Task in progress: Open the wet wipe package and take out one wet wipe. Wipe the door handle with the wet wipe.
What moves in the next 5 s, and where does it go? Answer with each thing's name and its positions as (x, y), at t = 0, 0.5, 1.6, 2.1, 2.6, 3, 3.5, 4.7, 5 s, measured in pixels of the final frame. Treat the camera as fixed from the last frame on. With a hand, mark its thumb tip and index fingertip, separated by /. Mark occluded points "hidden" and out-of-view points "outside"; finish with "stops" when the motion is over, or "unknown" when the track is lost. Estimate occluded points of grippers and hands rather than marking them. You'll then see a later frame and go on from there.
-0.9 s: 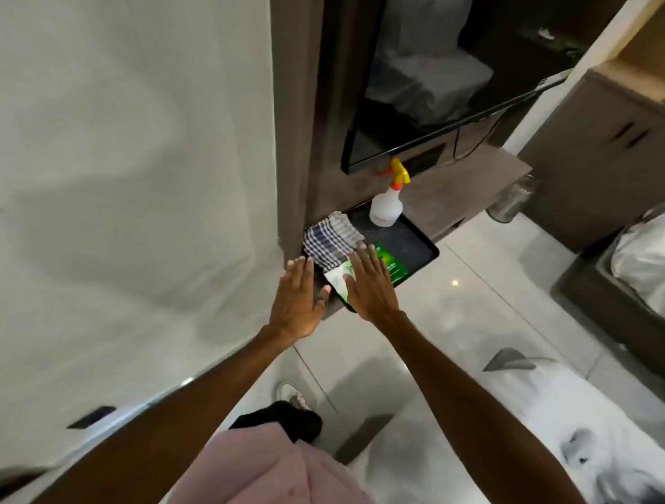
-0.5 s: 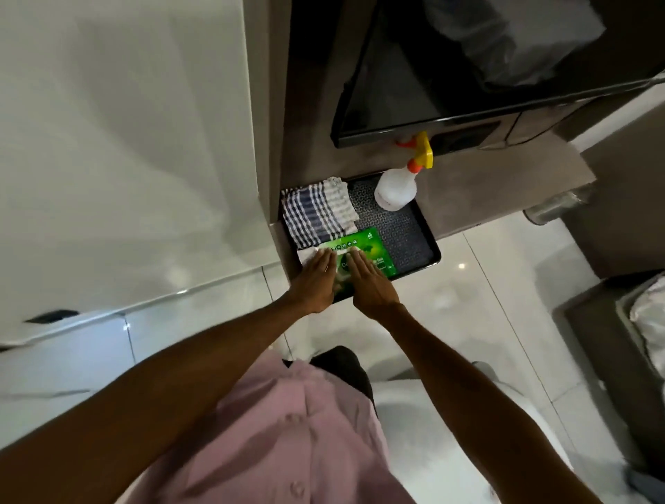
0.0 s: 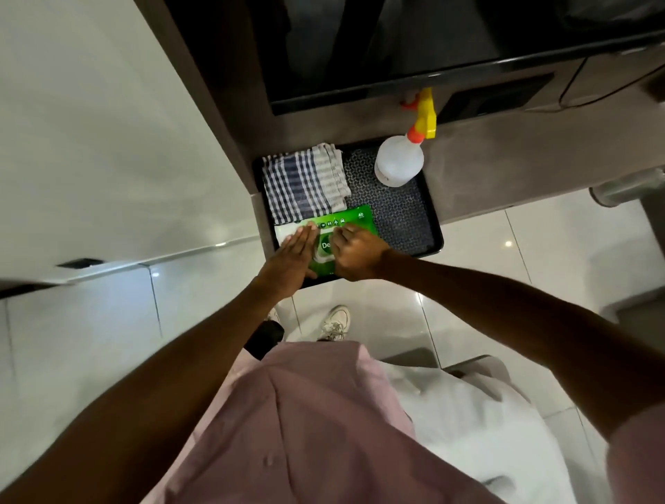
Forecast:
green wet wipe package: (326, 241) (330, 244) (329, 243) (315, 229) stops
white wet wipe: hidden (330, 244) (367, 233) (283, 190) outside outside outside outside outside
left hand: (314, 271)/(312, 228) (312, 274)/(305, 220) (324, 271)/(332, 246) (253, 180)/(273, 188) outside outside outside unknown
right hand: (340, 261)/(347, 244) (344, 201)/(346, 197) (374, 238)/(372, 237) (284, 183)/(278, 169) outside outside outside outside outside

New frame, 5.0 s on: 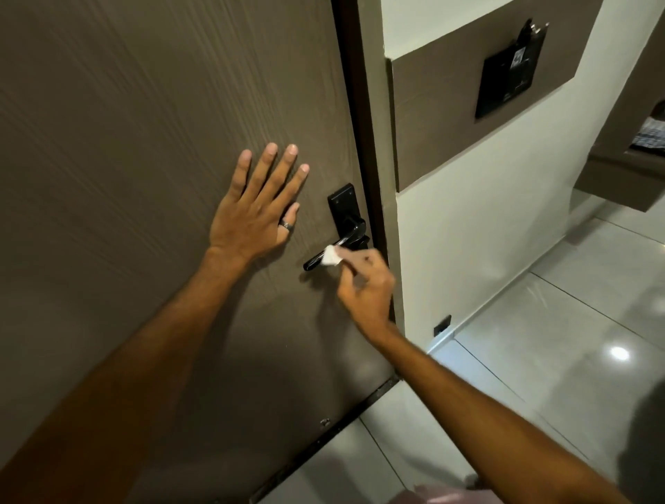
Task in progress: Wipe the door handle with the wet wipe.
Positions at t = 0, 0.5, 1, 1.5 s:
white wet wipe: (330, 256) (340, 244) (340, 237) (324, 273)
right hand: (347, 268)/(341, 251) (354, 254)/(353, 239) (355, 244)/(347, 228) (337, 279)/(329, 264)

